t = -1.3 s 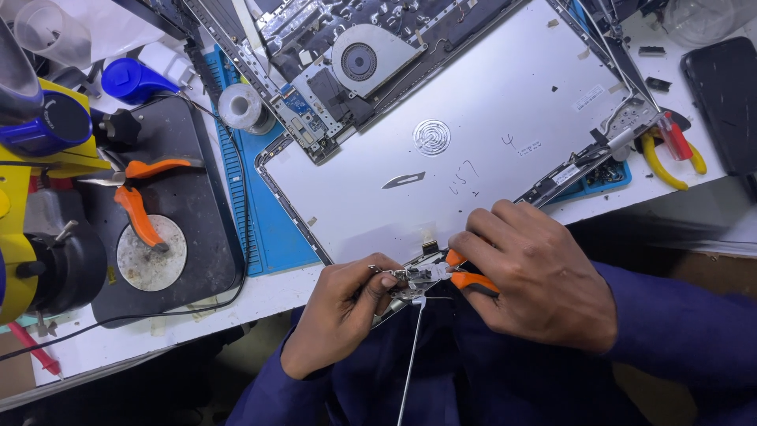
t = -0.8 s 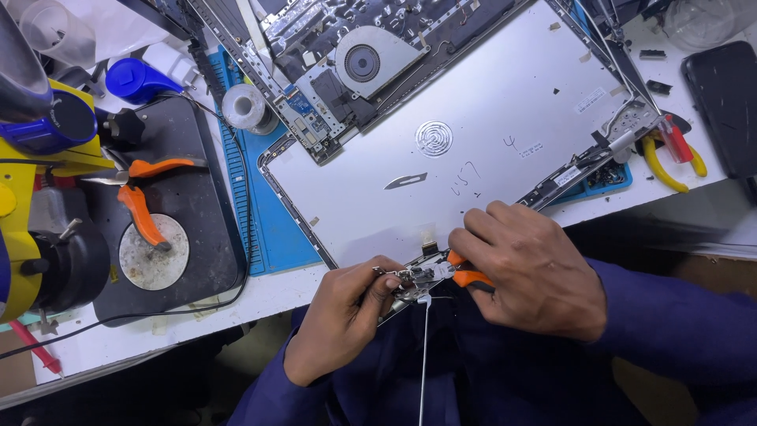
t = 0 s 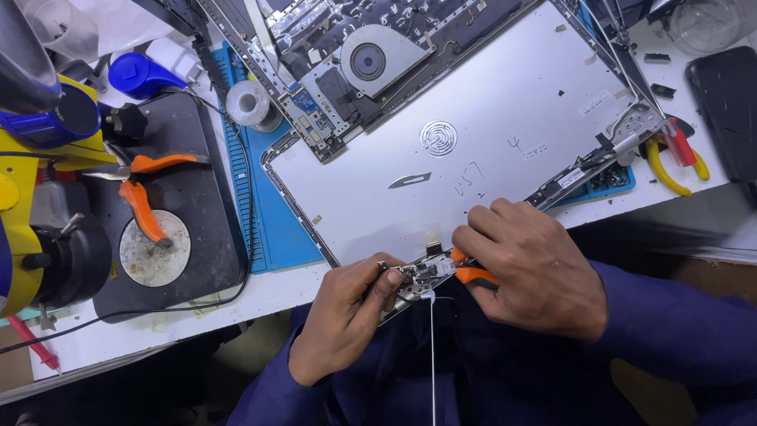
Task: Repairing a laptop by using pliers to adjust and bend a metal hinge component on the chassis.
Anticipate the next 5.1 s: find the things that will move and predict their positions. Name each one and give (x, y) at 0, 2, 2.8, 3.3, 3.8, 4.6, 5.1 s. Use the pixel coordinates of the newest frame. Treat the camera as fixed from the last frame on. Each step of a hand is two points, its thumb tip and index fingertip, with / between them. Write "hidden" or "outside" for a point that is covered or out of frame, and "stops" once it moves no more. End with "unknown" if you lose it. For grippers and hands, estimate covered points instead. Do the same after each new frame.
metal laptop hinge with long thin arm: (419, 282) (413, 274) (400, 283) (393, 274) (405, 285) (412, 299) (412, 298)
orange-handled combination pliers: (462, 266) (452, 263) (444, 268) (458, 257) (467, 278) (479, 294) (479, 291)
left hand: (410, 258)/(402, 258) (364, 232)/(365, 247) (359, 257)/(362, 263) (363, 247)/(365, 251) (368, 268)/(368, 267) (369, 288)/(368, 289) (365, 286)/(364, 294)
right hand: (408, 262)/(416, 239) (416, 318)/(408, 290) (433, 263)/(429, 283) (431, 255)/(425, 266) (437, 265)/(439, 259) (465, 269)/(458, 246) (462, 281)/(460, 285)

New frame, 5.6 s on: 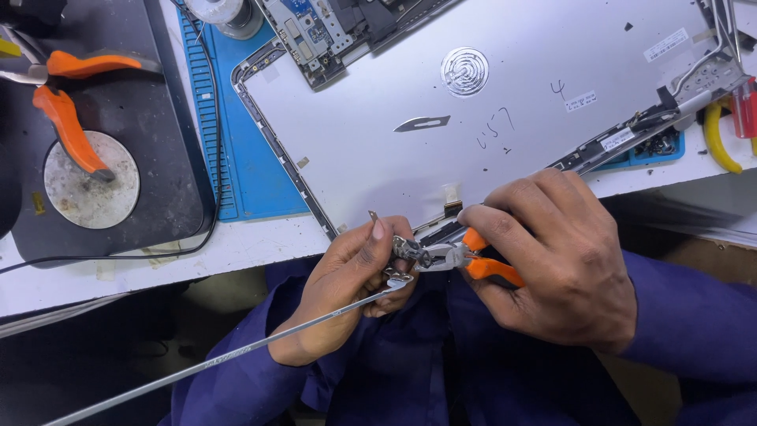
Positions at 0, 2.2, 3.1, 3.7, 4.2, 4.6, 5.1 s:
metal laptop hinge with long thin arm: (403, 259) (409, 241) (438, 227) stops
orange-handled combination pliers: (474, 256) (462, 235) (486, 212) (493, 207) (491, 209) stops
left hand: (355, 242)/(354, 248) (404, 233)/(397, 233) (386, 207)/(384, 209) (391, 208)/(384, 217) (390, 206)/(384, 214) (391, 208)/(390, 210) (393, 210)/(392, 201)
right hand: (406, 251)/(395, 250) (385, 253)/(376, 231) (453, 186)/(460, 207) (449, 185)/(452, 189) (445, 187)/(449, 195) (446, 186)/(454, 200) (451, 190)/(457, 207)

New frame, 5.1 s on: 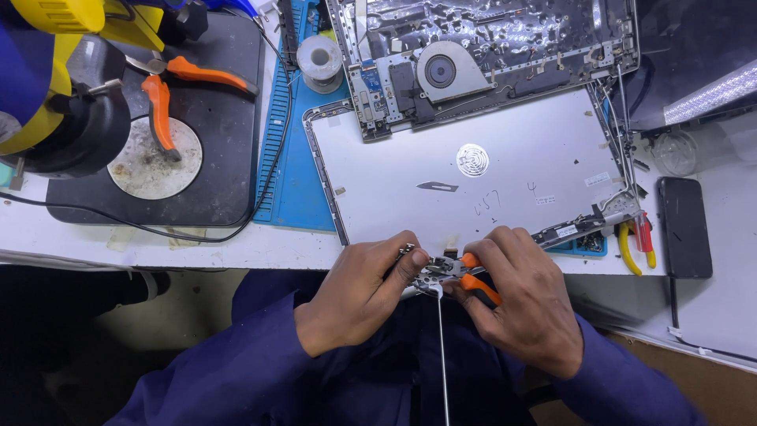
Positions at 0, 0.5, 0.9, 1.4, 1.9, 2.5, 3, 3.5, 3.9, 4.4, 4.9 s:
metal laptop hinge with long thin arm: (431, 275) (430, 274) (429, 275) (429, 277) (427, 277) (425, 276) (418, 282) stops
left hand: (399, 248)/(394, 244) (396, 251)/(393, 248) (397, 252)/(391, 253) (393, 253)/(386, 256) (392, 252)/(389, 250) (394, 257)/(386, 263) (395, 253)/(385, 261) (392, 256)/(381, 266) (392, 257)/(381, 263) (391, 255)/(382, 263) (388, 259)/(388, 253)
right hand: (440, 248)/(442, 263) (443, 244)/(445, 264) (435, 252)/(435, 262) (426, 252)/(430, 266) (425, 253)/(426, 266) (427, 257)/(430, 271) (452, 239)/(449, 263) (462, 238)/(456, 264) (445, 249)/(447, 269) (442, 250)/(443, 265) (474, 229)/(449, 261)

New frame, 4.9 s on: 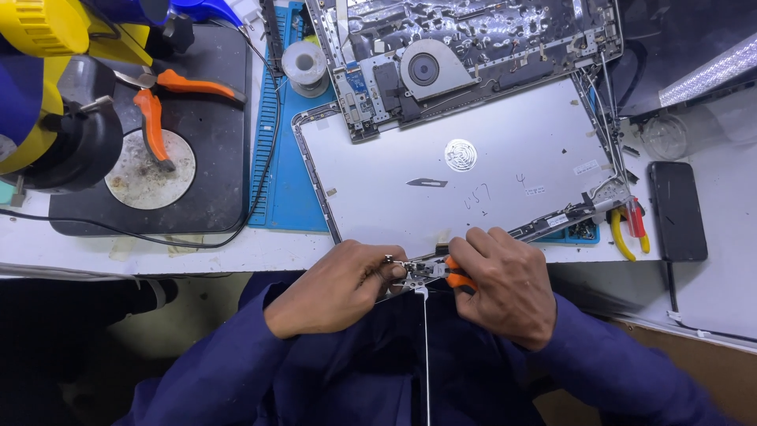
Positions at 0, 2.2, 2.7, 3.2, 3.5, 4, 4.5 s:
metal laptop hinge with long thin arm: (414, 278) (439, 248) (446, 253) (450, 257) (447, 263) (417, 214) (448, 219)
orange-handled combination pliers: (453, 271) (486, 238) (496, 247) (510, 253) (520, 259) (529, 188) (499, 181)
left hand: (383, 255)/(384, 250) (397, 240)/(381, 248) (387, 229)/(371, 241) (388, 218)/(379, 236) (385, 230)/(379, 243) (352, 235)/(354, 241) (355, 215)/(356, 221)
right hand: (467, 222)/(445, 255) (397, 208)/(392, 212) (396, 215)/(392, 210) (423, 214)/(427, 196) (403, 215)/(408, 203) (426, 251)/(427, 215) (406, 227)/(407, 218)

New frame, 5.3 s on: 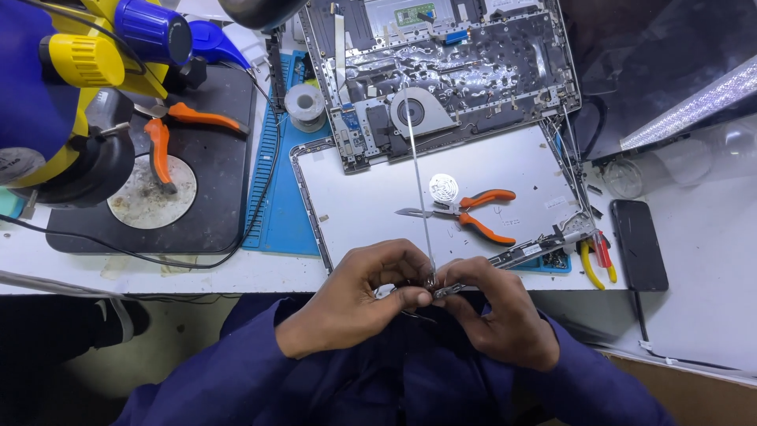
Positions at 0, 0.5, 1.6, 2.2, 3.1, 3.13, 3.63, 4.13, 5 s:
metal laptop hinge with long thin arm: (431, 285) (431, 302) (426, 297) (464, 303) (472, 304) (472, 305) (476, 310) (479, 314) (466, 285)
left hand: (359, 253)/(357, 271) (383, 264)/(384, 278) (408, 270)/(401, 284) (404, 257)/(395, 275) (398, 258)/(396, 280) (396, 258)/(396, 277) (381, 267)/(377, 289) (377, 263)/(371, 283) (385, 253)/(374, 277)
right hand: (410, 258)/(412, 274) (417, 265)/(414, 289) (408, 292)/(405, 298) (405, 270)/(394, 271) (459, 243)/(457, 270) (466, 233)/(461, 261) (452, 243)/(456, 263) (446, 241)/(444, 248) (479, 208)/(480, 217)

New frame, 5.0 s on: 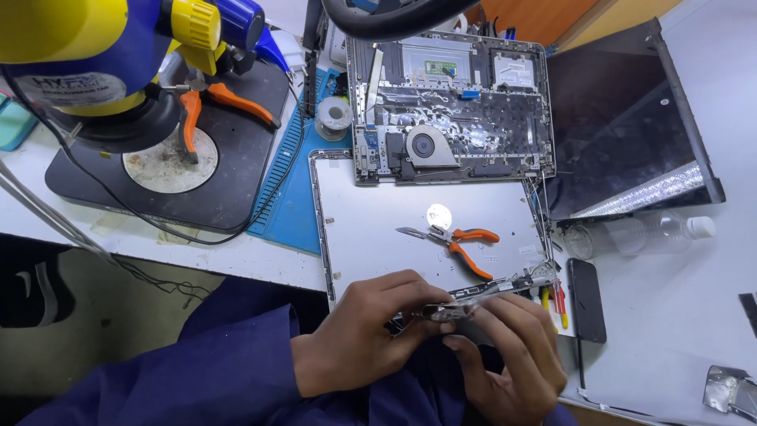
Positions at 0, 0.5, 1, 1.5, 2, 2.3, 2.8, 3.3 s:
metal laptop hinge with long thin arm: (445, 312) (450, 320) (446, 327) (439, 349) (432, 356) (430, 356) (425, 325) (408, 295)
left hand: (380, 267)/(365, 289) (401, 252)/(384, 270) (416, 256)/(404, 271) (420, 261)/(408, 273) (418, 263)/(406, 276) (423, 263)/(412, 274) (406, 265)/(396, 279) (405, 257)/(390, 269)
right hand: (463, 246)/(462, 254) (450, 261)/(447, 274) (423, 275)/(433, 300) (423, 280)/(435, 300) (418, 284)/(428, 305) (418, 285)/(426, 306) (474, 270)/(452, 293) (463, 263)/(452, 289)

